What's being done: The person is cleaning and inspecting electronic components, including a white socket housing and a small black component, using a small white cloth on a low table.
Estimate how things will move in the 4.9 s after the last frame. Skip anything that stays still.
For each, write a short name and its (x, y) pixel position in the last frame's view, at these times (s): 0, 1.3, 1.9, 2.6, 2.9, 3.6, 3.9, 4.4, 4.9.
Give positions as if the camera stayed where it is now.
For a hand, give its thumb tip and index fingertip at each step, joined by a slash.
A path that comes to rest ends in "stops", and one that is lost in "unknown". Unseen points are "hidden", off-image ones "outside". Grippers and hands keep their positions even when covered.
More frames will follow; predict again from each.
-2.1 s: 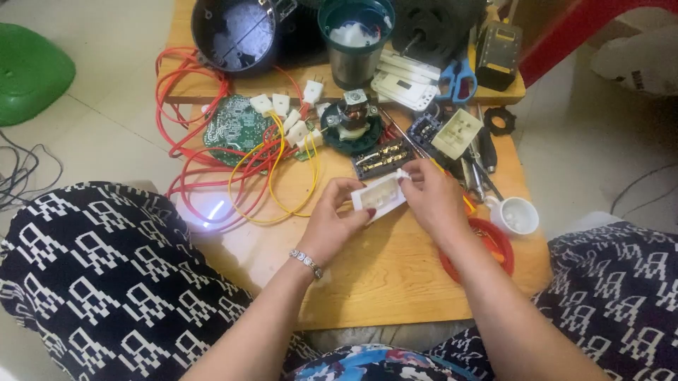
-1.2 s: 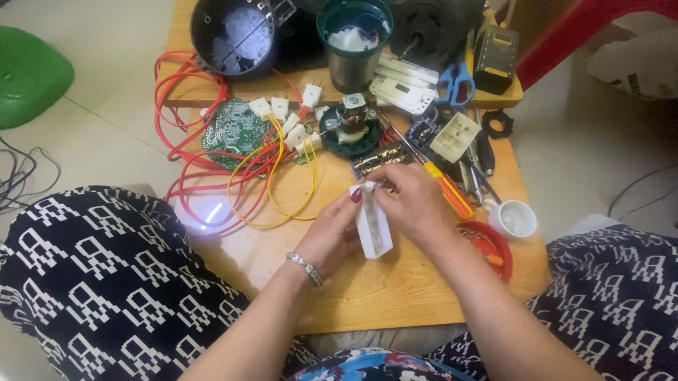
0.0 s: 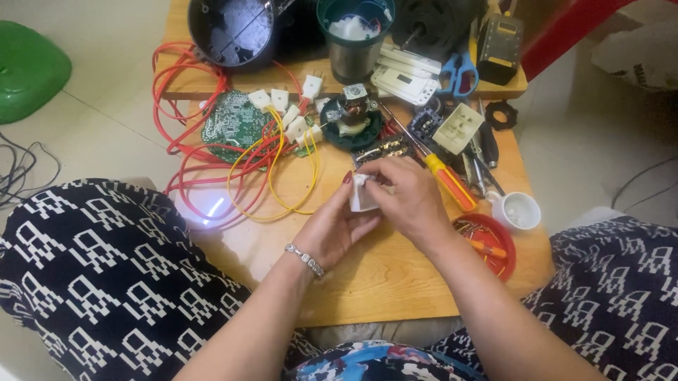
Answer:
white plastic socket housing: (363, 198) (381, 196) (370, 196) (381, 190) (381, 191) (376, 183) (378, 183) (369, 188) (364, 188)
small white cloth: (361, 180) (387, 175) (367, 180) (387, 182) (386, 178) (398, 172) (400, 171) (381, 177) (368, 178)
left hand: (349, 174)/(366, 182) (379, 199)/(379, 183) (371, 193)/(372, 179) (377, 200)/(379, 183) (378, 202)/(381, 184) (376, 198)/(374, 175) (375, 201)/(375, 177) (377, 201)/(376, 176) (372, 202)/(369, 178)
right hand: (371, 184)/(360, 172) (395, 180)/(396, 172) (378, 183)/(371, 173) (404, 185)/(396, 178) (397, 179)/(397, 172) (407, 184)/(403, 171) (403, 178)/(403, 162) (392, 182)/(382, 174) (379, 184)/(373, 177)

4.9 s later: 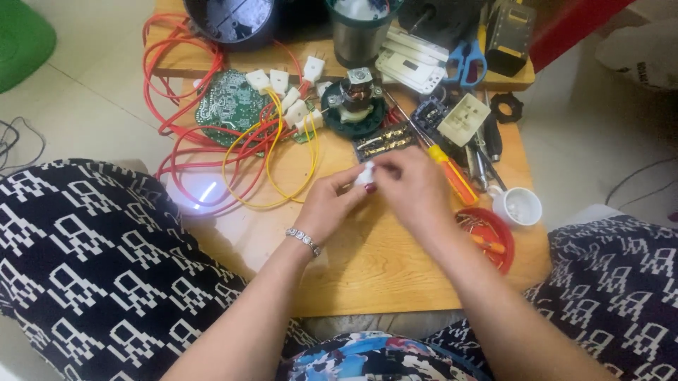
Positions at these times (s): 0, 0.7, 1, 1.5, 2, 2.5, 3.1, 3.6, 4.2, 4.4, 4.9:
white plastic socket housing: (363, 178) (371, 175) (368, 198) (363, 201) (358, 193) (346, 186) (351, 195) (355, 178) stops
small white cloth: (369, 167) (399, 162) (376, 164) (373, 168) (377, 164) (365, 164) (353, 182) (376, 154) (361, 160) (364, 166) (359, 165)
left hand: (371, 192)/(369, 167) (360, 192)/(363, 167) (369, 189)/(369, 175) (359, 171)/(365, 172) (357, 162)/(354, 162) (329, 161)/(327, 142) (353, 178)/(353, 161) (357, 155)/(353, 146) (349, 161)/(350, 143) stops
right hand: (380, 174)/(373, 167) (403, 165)/(399, 155) (383, 168)/(377, 157) (381, 173)/(376, 163) (381, 175)/(380, 162) (370, 174)/(373, 155) (364, 183)/(357, 170) (384, 158)/(380, 143) (370, 174)/(367, 157) (366, 178)/(369, 151) (371, 175)/(361, 161)

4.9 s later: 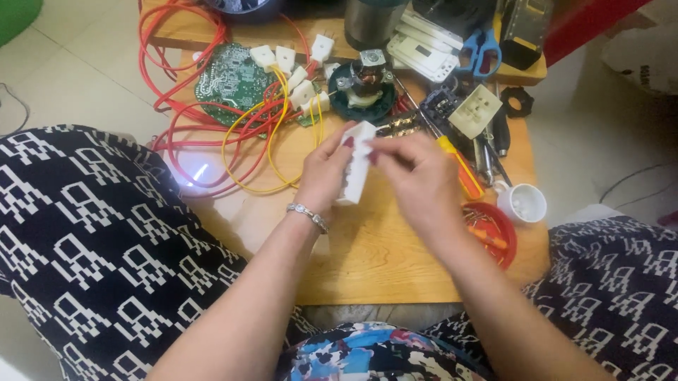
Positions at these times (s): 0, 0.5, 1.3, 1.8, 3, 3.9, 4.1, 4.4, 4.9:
white plastic socket housing: (356, 164) (356, 169) (353, 167) (351, 168) (353, 161) (362, 170) (354, 162) (355, 158) (329, 143)
small white cloth: (367, 149) (372, 142) (362, 145) (350, 145) (366, 144) (380, 133) (373, 143) (372, 143) (353, 158)
left hand: (352, 149)/(353, 128) (354, 151)/(353, 134) (338, 123)/(368, 142) (331, 125)/(362, 140) (327, 123)/(355, 132) (343, 126)/(371, 140) (325, 128)/(353, 131) (331, 122)/(353, 133) (301, 112)/(329, 114)
right hand: (378, 160)/(369, 146) (383, 154)/(373, 140) (372, 151)/(366, 139) (362, 151)/(354, 142) (375, 152)/(371, 145) (393, 143)/(388, 135) (378, 153)/(374, 144) (379, 151)/(376, 141) (363, 170)/(358, 161)

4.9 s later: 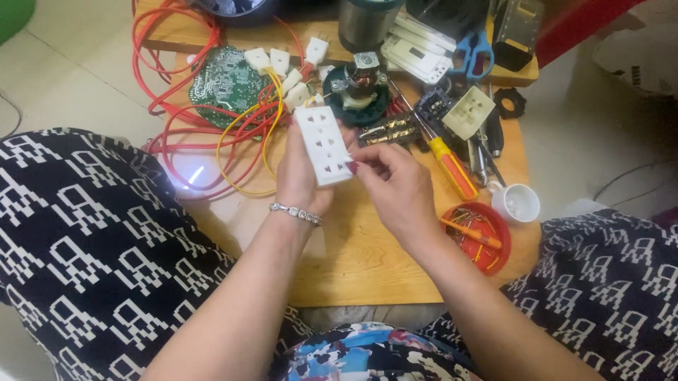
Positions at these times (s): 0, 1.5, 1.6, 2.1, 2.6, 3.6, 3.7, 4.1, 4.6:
white plastic socket housing: (324, 145) (334, 147) (331, 141) (316, 136) (318, 137) (344, 153) (347, 156) (350, 162) (352, 164)
small white cloth: (347, 160) (348, 162) (361, 153) (320, 178) (330, 181) (360, 150) (361, 149) (367, 142) (361, 144)
left hand: (295, 114)/(323, 115) (302, 107)/(337, 110) (294, 108)/(332, 105) (279, 112)/(317, 110) (284, 115)/(322, 113) (323, 121)/(338, 134) (327, 121)/(343, 136) (338, 123)/(351, 143) (340, 126)/(351, 148)
right hand: (358, 171)/(352, 162) (353, 168)/(350, 161) (371, 162)/(366, 155) (329, 186)/(325, 180) (338, 184)/(334, 176) (359, 166)/(361, 140) (361, 163)/(362, 141) (369, 150)/(372, 138) (372, 152)/(363, 138)

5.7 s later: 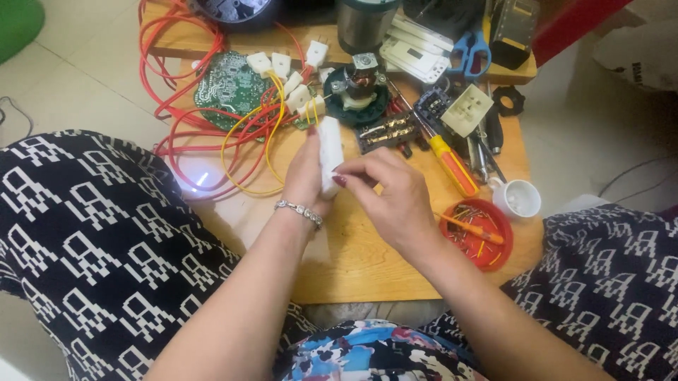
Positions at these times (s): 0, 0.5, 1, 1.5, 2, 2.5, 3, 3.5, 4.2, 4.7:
white plastic socket housing: (331, 157) (365, 168) (374, 152) (376, 150) (356, 159) (332, 151) (328, 152) (311, 147) (320, 147) (325, 134)
small white cloth: (335, 175) (391, 126) (387, 132) (388, 131) (378, 126) (331, 171) (330, 166) (347, 155) (331, 164) (371, 146)
left hand: (313, 125)/(330, 135) (392, 145)/(379, 142) (392, 176)/(375, 129) (391, 175)/(375, 126) (354, 125)/(354, 134) (315, 114)/(332, 133) (306, 100)/(320, 123) (274, 120)/(307, 125) (285, 124)/(320, 128) (295, 109)/(325, 111)
right hand: (343, 179)/(337, 172) (402, 128)/(401, 118) (394, 138)/(395, 128) (397, 139)/(395, 128) (388, 129)/(388, 117) (338, 178)/(336, 163) (334, 173)/(334, 160) (353, 164)/(350, 148) (336, 172)/(338, 162) (375, 157)/(379, 149)

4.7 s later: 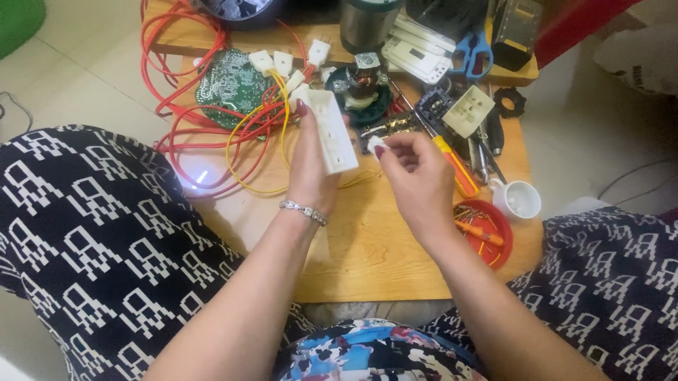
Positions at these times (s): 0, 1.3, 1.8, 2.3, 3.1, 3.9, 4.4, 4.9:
white plastic socket housing: (329, 131) (360, 152) (338, 134) (327, 127) (337, 129) (343, 136) (351, 144) (350, 141)
small white cloth: (375, 144) (371, 131) (346, 163) (327, 178) hidden (346, 150) (356, 134) (367, 117)
left hand: (299, 106)/(330, 109) (352, 116)/(363, 127) (308, 100)/(350, 114) (276, 106)/(334, 99) (298, 109)/(344, 104) (304, 109)/(350, 108) (326, 114)/(353, 117) (318, 110)/(352, 109)
right hand: (379, 155)/(383, 147) (374, 141)/(375, 129) (353, 172)/(352, 164) (334, 175)/(331, 174) (342, 158)/(339, 153) (353, 156)/(350, 148) (345, 144)/(349, 141) (372, 129)/(371, 123)

